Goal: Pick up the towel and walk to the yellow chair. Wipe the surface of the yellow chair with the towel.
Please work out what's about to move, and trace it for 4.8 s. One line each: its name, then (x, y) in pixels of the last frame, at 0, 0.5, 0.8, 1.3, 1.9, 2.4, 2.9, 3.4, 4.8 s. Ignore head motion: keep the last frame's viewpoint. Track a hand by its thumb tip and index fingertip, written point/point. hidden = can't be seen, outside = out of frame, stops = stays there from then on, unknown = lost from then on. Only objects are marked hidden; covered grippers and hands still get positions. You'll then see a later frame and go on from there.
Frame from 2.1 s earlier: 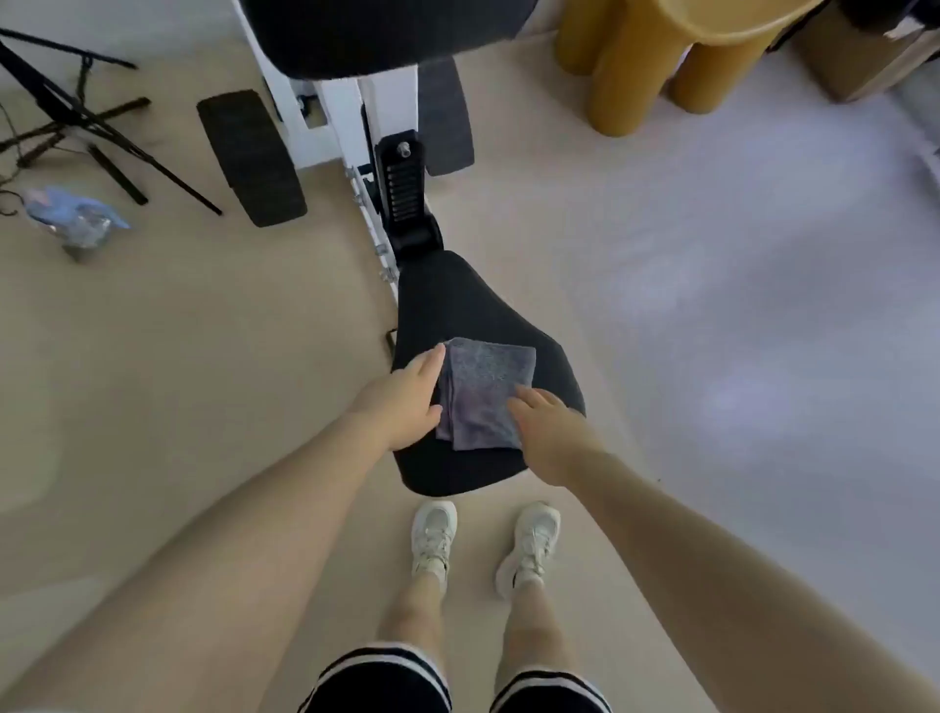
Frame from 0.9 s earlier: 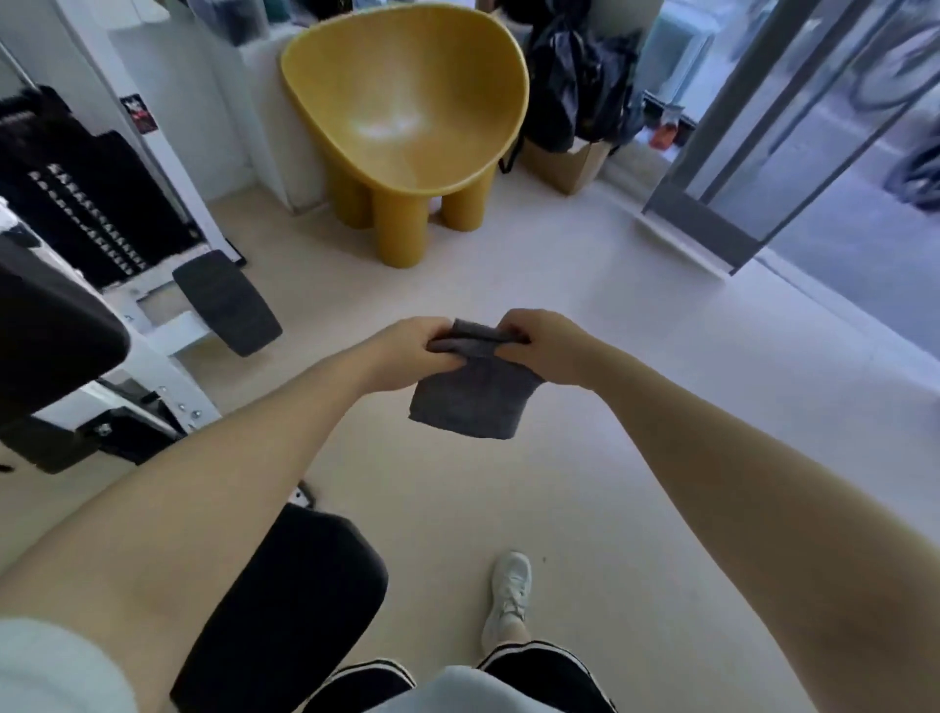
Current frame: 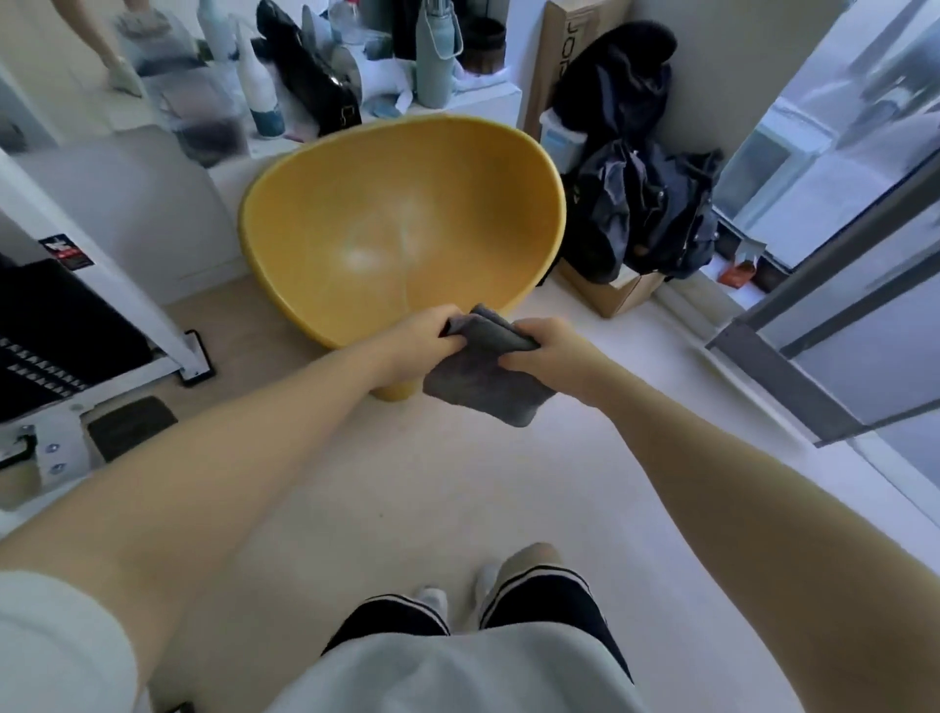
gray-purple towel: (488, 368) (449, 182) (376, 201) (288, 206) (292, 194) (284, 208) (284, 206) (291, 288) (338, 329)
left hand: (464, 335)/(460, 339) (440, 187)/(438, 179) (342, 200)/(350, 191) (258, 191)/(267, 195) (290, 200)/(280, 190) (273, 206)/(266, 201) (259, 234)/(232, 227) (263, 268)/(239, 259) (290, 304)/(264, 296)
right hand: (499, 359)/(500, 361) (461, 154)/(446, 146) (393, 181)/(376, 182) (290, 182)/(291, 192) (277, 180)/(278, 189) (281, 194)/(281, 189) (281, 206)/(283, 196) (293, 286)/(285, 277) (337, 329)/(325, 326)

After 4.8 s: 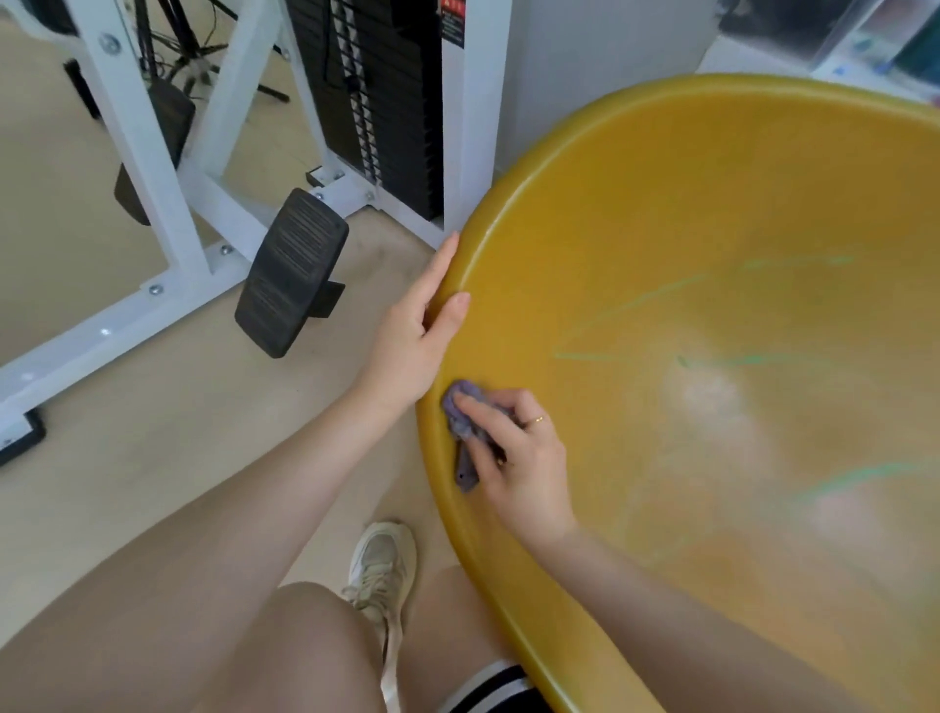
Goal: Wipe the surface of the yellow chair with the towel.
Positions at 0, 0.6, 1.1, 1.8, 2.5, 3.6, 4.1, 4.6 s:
gray-purple towel: (468, 426) (509, 364) (598, 285) (604, 209) (571, 192) (625, 208) (782, 197) (624, 293)
left hand: (465, 289)/(455, 225) (466, 303)/(446, 241) (469, 312)/(439, 249) (465, 309)/(437, 248) (449, 302)/(443, 249) (548, 328)/(575, 208) (556, 355)/(601, 220) (558, 355)/(610, 224)
right hand: (468, 425)/(456, 393) (517, 361)/(503, 330) (609, 285)/(597, 259) (607, 215)/(614, 184) (577, 191)/(581, 157) (637, 204)/(634, 180) (794, 197)/(802, 170) (630, 303)/(616, 278)

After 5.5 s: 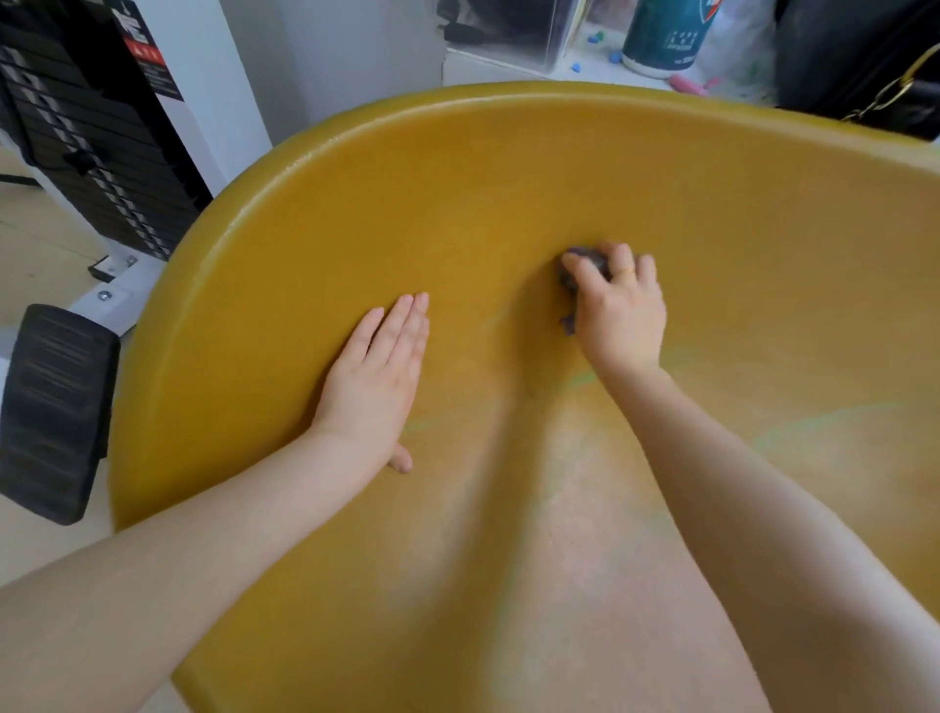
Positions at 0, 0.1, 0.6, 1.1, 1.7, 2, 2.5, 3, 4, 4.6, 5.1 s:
gray-purple towel: (580, 279) (635, 232) (486, 337) (407, 349) (507, 320) (393, 489) (478, 344) (430, 436) (486, 266) (422, 174) (646, 168)
left hand: (423, 454)/(422, 300) (426, 454)/(421, 302) (426, 451)/(420, 299) (365, 454)/(348, 300) (360, 464)/(344, 321) (374, 497)/(352, 348) (367, 493)/(351, 354) (368, 492)/(352, 356) (364, 440)/(370, 323) (375, 328)/(379, 180) (425, 373)/(439, 240)
right hand: (579, 297)/(571, 264) (645, 240)/(635, 211) (490, 355)/(467, 333) (415, 343)/(399, 313) (513, 324)/(495, 301) (406, 515)/(372, 483) (493, 356)/(469, 324) (443, 443)/(410, 425) (501, 273)/(480, 237) (438, 178)/(422, 142) (657, 191)/(641, 153)

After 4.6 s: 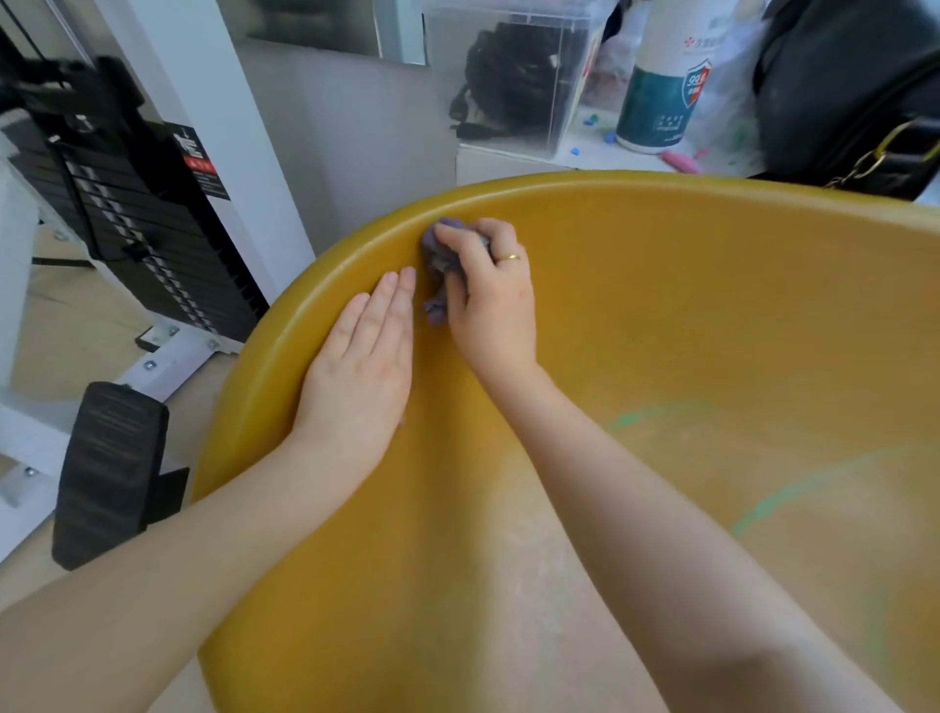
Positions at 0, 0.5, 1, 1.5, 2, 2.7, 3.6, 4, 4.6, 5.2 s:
gray-purple towel: (445, 262) (647, 239) (590, 347) (517, 450) (484, 493) (453, 642) outside outside (476, 712) (588, 587)
left hand: (408, 397)/(409, 274) (454, 434)/(462, 314) (464, 487)/(471, 357) (460, 491)/(467, 362) (380, 609)/(381, 490) outside/(372, 575) outside/(423, 556) outside/(443, 559) outside/(452, 560) (429, 702)/(437, 512)
right hand: (460, 264)/(444, 234) (660, 259)/(641, 225) (596, 368)/(584, 342) (529, 459)/(506, 452) (499, 490)/(474, 474) (466, 647)/(432, 624) outside outside outside/(474, 680) (606, 590)/(598, 564)

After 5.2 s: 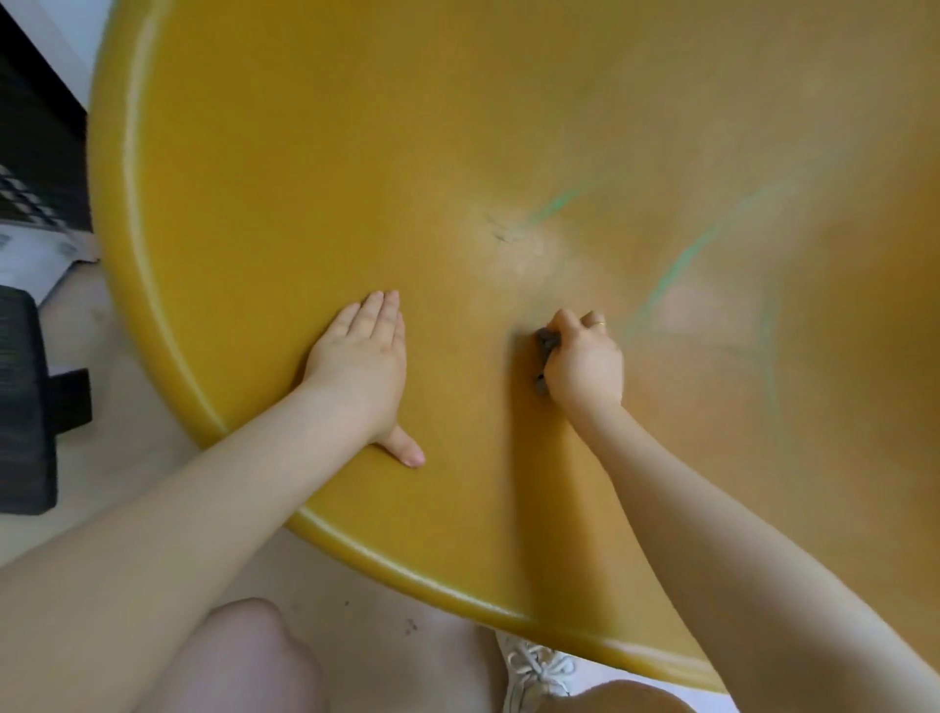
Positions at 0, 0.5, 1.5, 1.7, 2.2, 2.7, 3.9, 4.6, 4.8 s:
gray-purple towel: (548, 356) (472, 361) (495, 319) (415, 424) (454, 327) (527, 307) (469, 309) (473, 341) (501, 266)
left hand: (426, 456)/(396, 299) (403, 442)/(369, 287) (403, 390)/(376, 290) (396, 390)/(378, 289) (401, 412)/(363, 275) (432, 376)/(427, 251) (456, 352)/(434, 209) stops
right hand: (563, 352)/(553, 335) (498, 368)/(467, 348) (514, 317)/(489, 301) (411, 425)/(393, 403) (464, 315)/(456, 296) (540, 297)/(524, 285) (478, 312)/(453, 306) (486, 349)/(457, 342) (516, 276)/(492, 261)

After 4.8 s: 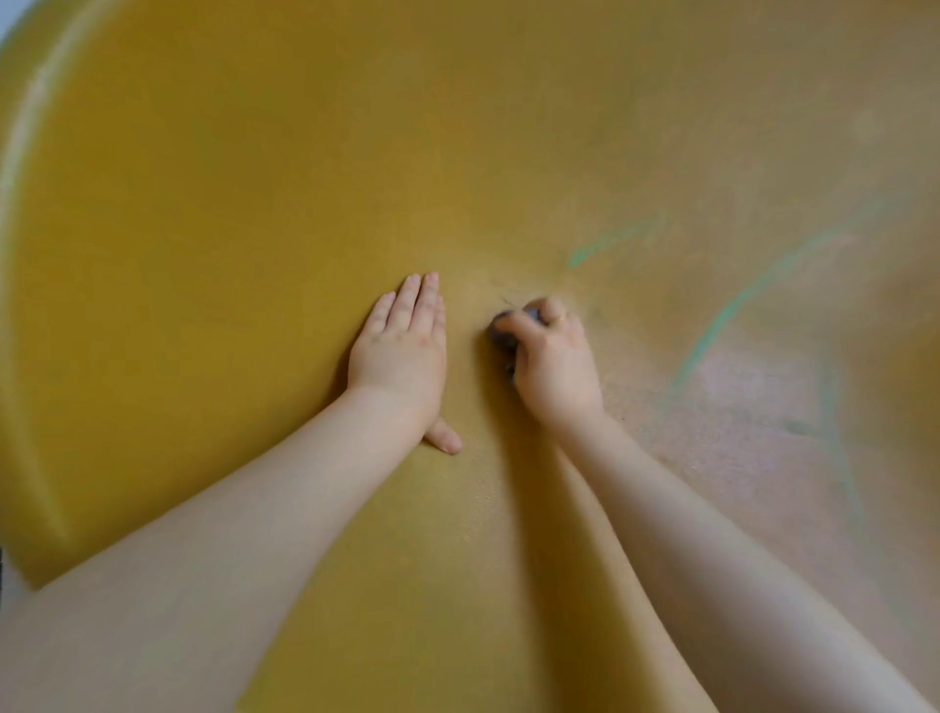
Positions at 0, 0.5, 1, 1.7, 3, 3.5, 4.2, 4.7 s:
gray-purple towel: (510, 332) (509, 510) (665, 415) (649, 432) (605, 600) (544, 539) (519, 361) (458, 369)
left hand: (460, 441)/(434, 279) (471, 441)/(439, 290) (535, 547)/(485, 392) (538, 549)/(492, 393) (467, 576)/(444, 396) (495, 556)/(461, 388) (460, 414)/(407, 267) (455, 408)/(407, 269)
right hand: (527, 343)/(499, 327) (532, 534)/(492, 510) (680, 422)/(651, 404) (662, 443)/(640, 426) (610, 590)/(576, 572) (554, 541)/(519, 522) (532, 374)/(507, 350) (456, 378)/(435, 366)

